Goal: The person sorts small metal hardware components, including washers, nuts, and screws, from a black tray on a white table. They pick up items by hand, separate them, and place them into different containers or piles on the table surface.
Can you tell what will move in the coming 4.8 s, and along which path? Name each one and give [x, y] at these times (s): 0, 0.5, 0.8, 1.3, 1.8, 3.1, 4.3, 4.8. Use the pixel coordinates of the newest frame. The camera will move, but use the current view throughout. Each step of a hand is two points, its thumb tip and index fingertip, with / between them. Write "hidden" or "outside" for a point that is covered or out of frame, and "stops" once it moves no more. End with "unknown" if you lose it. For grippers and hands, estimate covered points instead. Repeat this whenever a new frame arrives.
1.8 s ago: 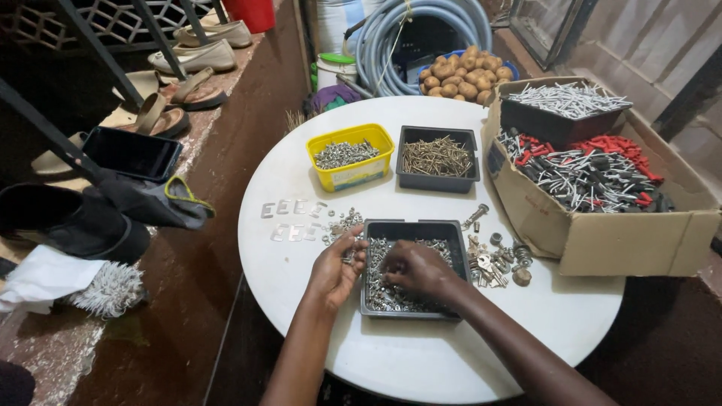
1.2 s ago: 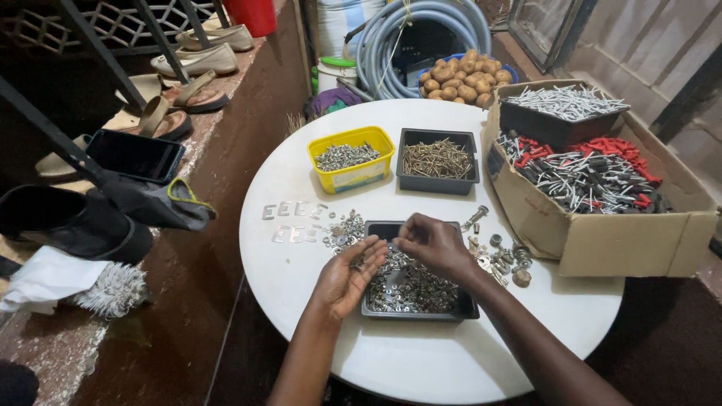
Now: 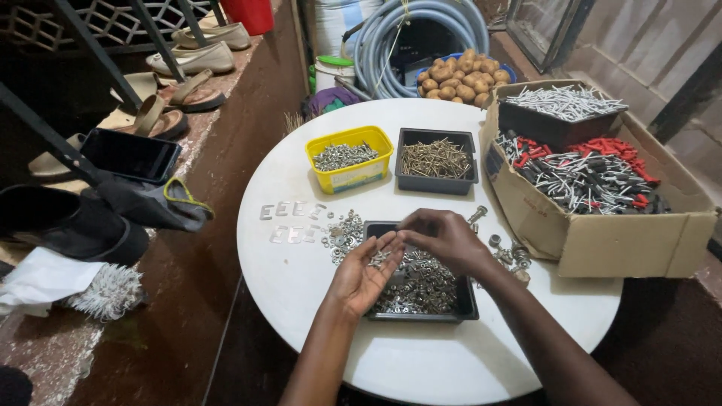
handful of small silver screws: [378, 259] [389, 250] [398, 256] [390, 259] [399, 255] [397, 255] [397, 253] [333, 155]
left hand: [374, 240]/[391, 235] [383, 226]/[402, 225] [401, 237]/[415, 235] [391, 233]/[403, 239] [398, 241]/[409, 236] [396, 239]/[411, 234] [393, 237]/[411, 230] [324, 137]/[329, 146]
right hand: [399, 240]/[399, 231] [419, 278]/[416, 269] [413, 242]/[417, 229] [420, 290]/[422, 279] [430, 289]/[430, 282] [421, 294]/[424, 281] [437, 249]/[434, 240] [436, 245]/[432, 238]

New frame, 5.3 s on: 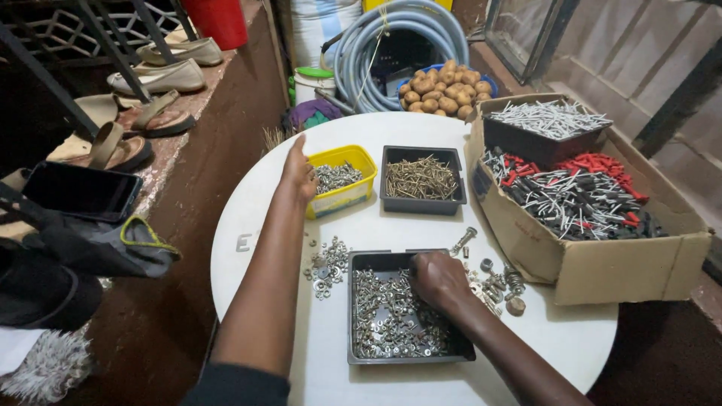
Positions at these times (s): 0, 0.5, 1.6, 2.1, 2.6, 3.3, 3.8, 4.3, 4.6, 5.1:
handful of small silver screws: hidden [389, 283] [374, 287] [373, 284] [370, 281] [371, 283] [376, 287] stops
left hand: [303, 132]/[309, 158] [381, 265]/[402, 262] [373, 275]/[383, 258] [364, 268]/[381, 256] [354, 266]/[376, 255] [354, 266]/[376, 256] [366, 267]/[387, 261] [355, 264]/[382, 257] [363, 266]/[386, 264] [356, 267]/[383, 261]
right hand: [414, 276]/[419, 276] [408, 256]/[408, 245] [426, 289]/[425, 279] [424, 290]/[428, 283] [408, 306]/[405, 297] [406, 302]/[410, 293] [399, 273]/[405, 264] [396, 309]/[404, 301] [399, 271]/[403, 265] [416, 311]/[418, 305]

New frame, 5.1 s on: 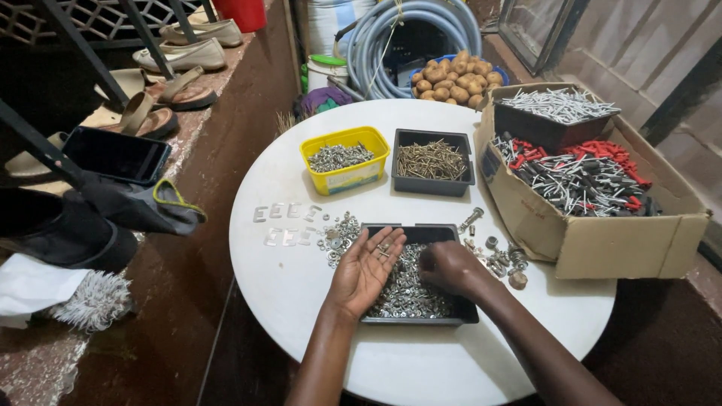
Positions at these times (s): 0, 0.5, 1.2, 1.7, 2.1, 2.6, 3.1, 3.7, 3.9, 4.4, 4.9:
left hand: [365, 230]/[390, 228] [372, 231]/[395, 231] [370, 231]/[393, 231] [371, 229]/[395, 230] [373, 229]/[395, 231] [370, 229]/[394, 229] [370, 229]/[393, 229] [370, 229]/[394, 229] [370, 230]/[394, 229] [370, 229]/[395, 228] [381, 231]/[400, 233]
right hand: [419, 278]/[421, 274] [414, 253]/[415, 245] [406, 241]/[406, 229] [419, 277]/[421, 273] [423, 248]/[424, 241] [416, 233]/[413, 223] [416, 250]/[420, 241] [428, 287]/[432, 276] [419, 283]/[426, 276] [430, 281]/[429, 272] [402, 245]/[401, 242]

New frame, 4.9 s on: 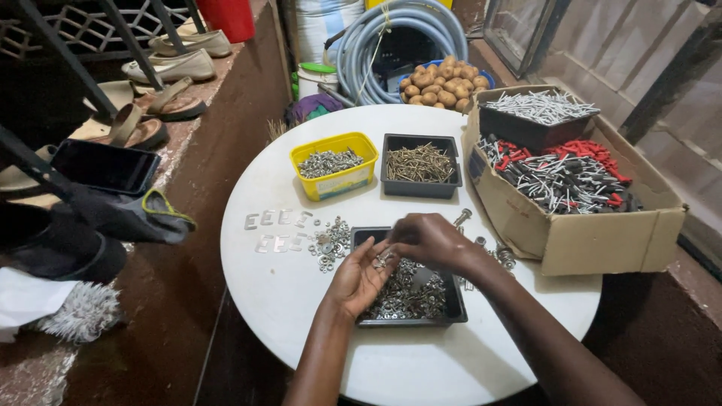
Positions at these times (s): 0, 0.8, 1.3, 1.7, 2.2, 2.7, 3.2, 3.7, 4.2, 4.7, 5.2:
handful of small silver screws: [380, 261] [361, 266] [368, 272] [355, 271] [369, 272] [359, 267] [369, 271] [332, 270] [332, 272] [330, 280] [335, 283]
left hand: [371, 236]/[390, 237] [356, 243]/[372, 232] [359, 247]/[379, 233] [342, 247]/[362, 230] [353, 247]/[380, 238] [337, 246]/[365, 233] [348, 244]/[379, 238] [330, 242]/[338, 242] [319, 247]/[334, 232] [317, 257]/[332, 238] [322, 260]/[341, 242]
right hand: [392, 249]/[390, 246] [411, 303]/[416, 293] [402, 260]/[406, 254] [420, 300]/[422, 293] [393, 252]/[386, 240] [423, 294]/[421, 284] [405, 248]/[404, 236] [401, 291]/[406, 283] [397, 297]/[401, 289] [400, 298]/[402, 292] [402, 286]/[403, 283]

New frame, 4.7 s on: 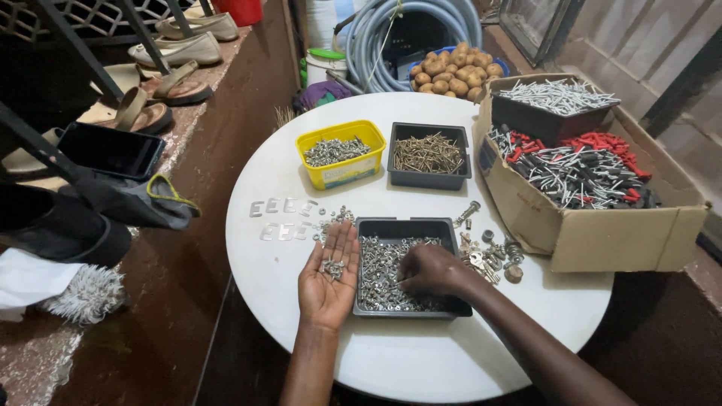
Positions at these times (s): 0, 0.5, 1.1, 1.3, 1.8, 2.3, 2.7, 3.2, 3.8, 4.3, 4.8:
handful of small silver screws: [333, 268] [337, 272] [342, 274] [360, 263] [346, 250] [347, 248] [349, 246] [374, 241] [351, 233] [360, 234] [361, 237]
left hand: [319, 245]/[335, 226] [325, 248]/[344, 231] [328, 249]/[349, 232] [347, 240]/[368, 226] [330, 229]/[350, 211] [335, 226]/[354, 211] [336, 225]/[355, 209] [370, 221]/[386, 215] [351, 221]/[359, 201] [354, 219]/[365, 202] [354, 220]/[369, 206]
right hand: [403, 289]/[405, 283] [406, 277]/[406, 274] [393, 260]/[399, 254] [379, 238]/[379, 227] [390, 277]/[394, 272] [391, 270]/[392, 260] [396, 265]/[398, 255] [391, 229]/[391, 209] [397, 267]/[397, 259] [425, 222]/[410, 222] [385, 260]/[387, 254]

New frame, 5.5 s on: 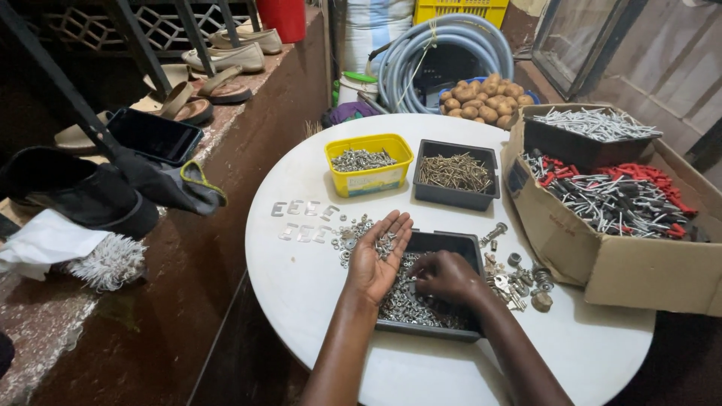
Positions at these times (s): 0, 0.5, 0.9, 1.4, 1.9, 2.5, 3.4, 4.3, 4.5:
black tray of mixed washers and screws: [429, 283] [429, 283] [426, 242] [433, 217] stops
handful of small silver screws: [385, 244] [388, 234] [390, 210] [403, 205] [358, 152] hidden hidden hidden hidden
left hand: [379, 226]/[396, 215] [383, 214]/[400, 205] [386, 191]/[402, 184] [401, 188]/[416, 183] [357, 136]/[363, 131] [393, 138]/[395, 148] [426, 186]/[426, 179] [418, 189]/[416, 187] [416, 185]/[418, 179]
right hand: [414, 288]/[408, 276] [413, 266]/[410, 260] [413, 236]/[411, 234] [423, 144]/[412, 161] [443, 185]/[443, 183] [421, 218]/[423, 213] [427, 189]/[425, 192] [435, 187]/[428, 194] [421, 224]/[422, 219]

